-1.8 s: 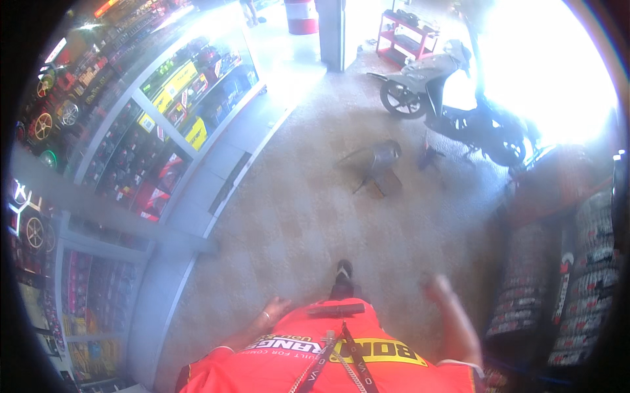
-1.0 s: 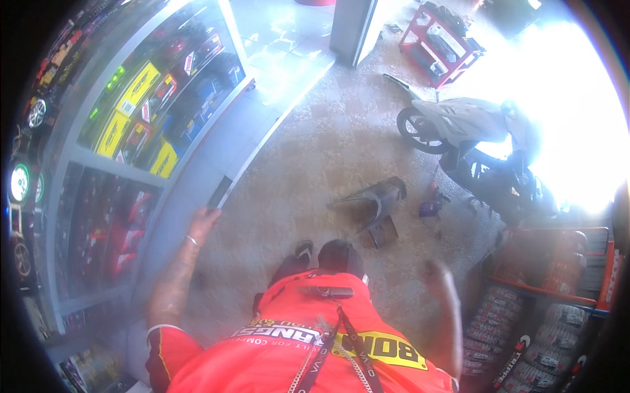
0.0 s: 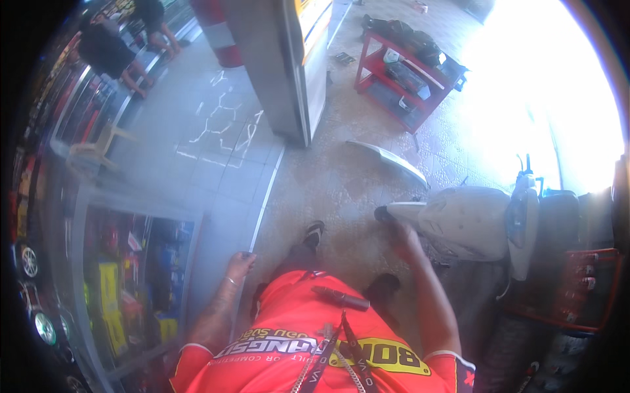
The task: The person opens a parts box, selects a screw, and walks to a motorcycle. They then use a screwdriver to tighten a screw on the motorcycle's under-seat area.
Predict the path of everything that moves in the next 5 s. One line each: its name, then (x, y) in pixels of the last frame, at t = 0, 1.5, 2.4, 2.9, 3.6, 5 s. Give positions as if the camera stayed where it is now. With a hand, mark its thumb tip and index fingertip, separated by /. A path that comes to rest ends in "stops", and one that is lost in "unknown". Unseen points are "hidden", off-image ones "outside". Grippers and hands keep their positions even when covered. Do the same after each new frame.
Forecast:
left hand: (255, 255)/(252, 257) (381, 91)/(377, 92) (383, 91)/(379, 93) (446, 96)/(443, 97) (489, 99)/(486, 101) (468, 56)/(467, 60)
right hand: (386, 233)/(389, 225) (431, 186)/(432, 195) (446, 130)/(447, 135) (459, 98)/(457, 100) (494, 92)/(495, 92) (490, 83)/(490, 84)

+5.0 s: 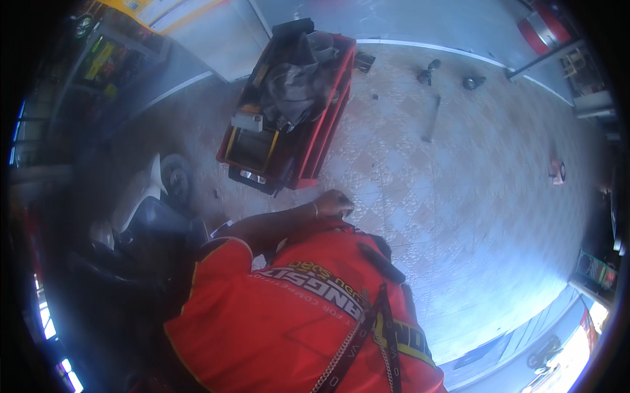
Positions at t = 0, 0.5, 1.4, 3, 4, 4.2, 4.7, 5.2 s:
dark grey rag: (299, 83) (299, 83) (299, 83) outside (288, 77) stops
left hand: (354, 208)/(348, 208) (343, 195)/(335, 198) (326, 218)/(320, 221) (344, 223)/(347, 231) (316, 260)/(329, 264) (323, 267)/(333, 267) (279, 285)/(284, 282) (210, 250)/(206, 249)
right hand: (388, 285)/(393, 286) (433, 231)/(432, 232) (370, 163)/(369, 155) unknown

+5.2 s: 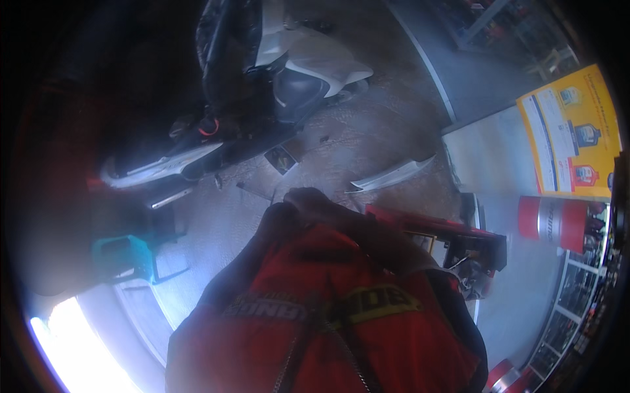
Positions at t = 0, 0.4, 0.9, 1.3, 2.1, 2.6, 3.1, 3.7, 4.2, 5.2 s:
left hand: (296, 221)/(293, 211) (333, 163)/(331, 160) (357, 120)/(352, 123) (411, 73)/(409, 67) (403, 25)/(402, 28) outside outside outside outside outside
right hand: (293, 218)/(289, 201) (333, 161)/(334, 152) (355, 112)/(354, 105) (414, 59)/(412, 55) (469, 82)/(474, 90) outside outside outside outside outside

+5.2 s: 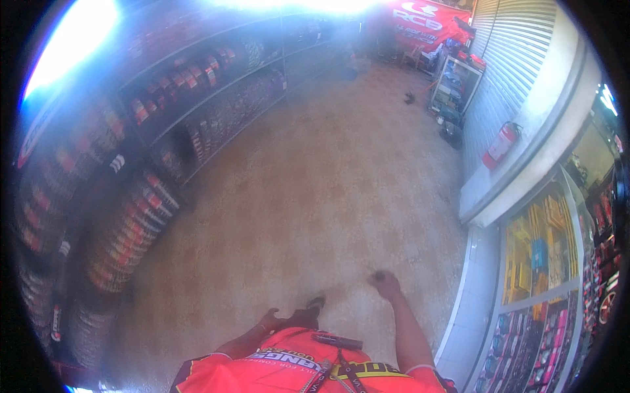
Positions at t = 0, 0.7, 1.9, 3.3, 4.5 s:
left hand: (287, 322)/(276, 310) (317, 213)/(306, 211) (336, 123)/(329, 126) (371, 68)/(367, 70) (378, 53)/(375, 56)
right hand: (370, 284)/(375, 281) (397, 205)/(401, 208) (375, 111)/(379, 115) (394, 58)/(396, 60) (398, 49)/(399, 51)

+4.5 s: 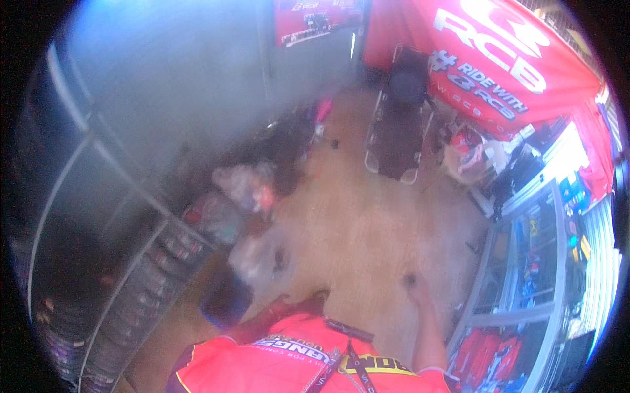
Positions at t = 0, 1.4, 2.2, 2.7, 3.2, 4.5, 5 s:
left hand: (295, 305)/(288, 295) (337, 109)/(338, 111) (339, 86)/(337, 86) stops
right hand: (402, 285)/(406, 283) (343, 99)/(341, 98) (346, 33)/(346, 30) (349, 31)/(347, 30) (348, 28)/(346, 25) (341, 25)/(338, 22) (345, 23)/(345, 21)

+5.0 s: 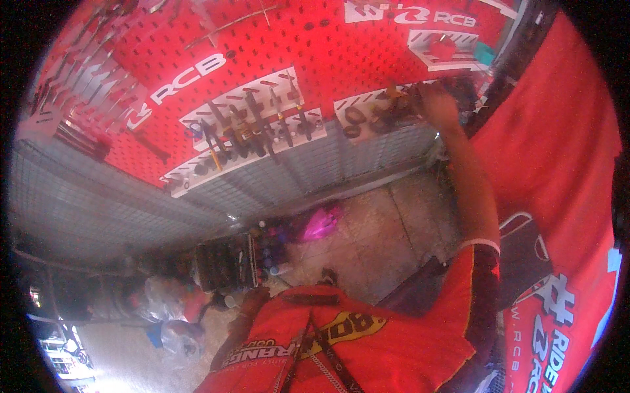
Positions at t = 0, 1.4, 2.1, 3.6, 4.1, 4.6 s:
yellow and black tape measure: hidden (401, 187) (195, 339) outside outside outside
left hand: (270, 299)/(268, 291) (274, 311)/(272, 306) (226, 337)/(226, 332) outside outside outside
right hand: (413, 100)/(417, 89) (396, 180)/(394, 162) (198, 339)/(180, 338) outside outside outside

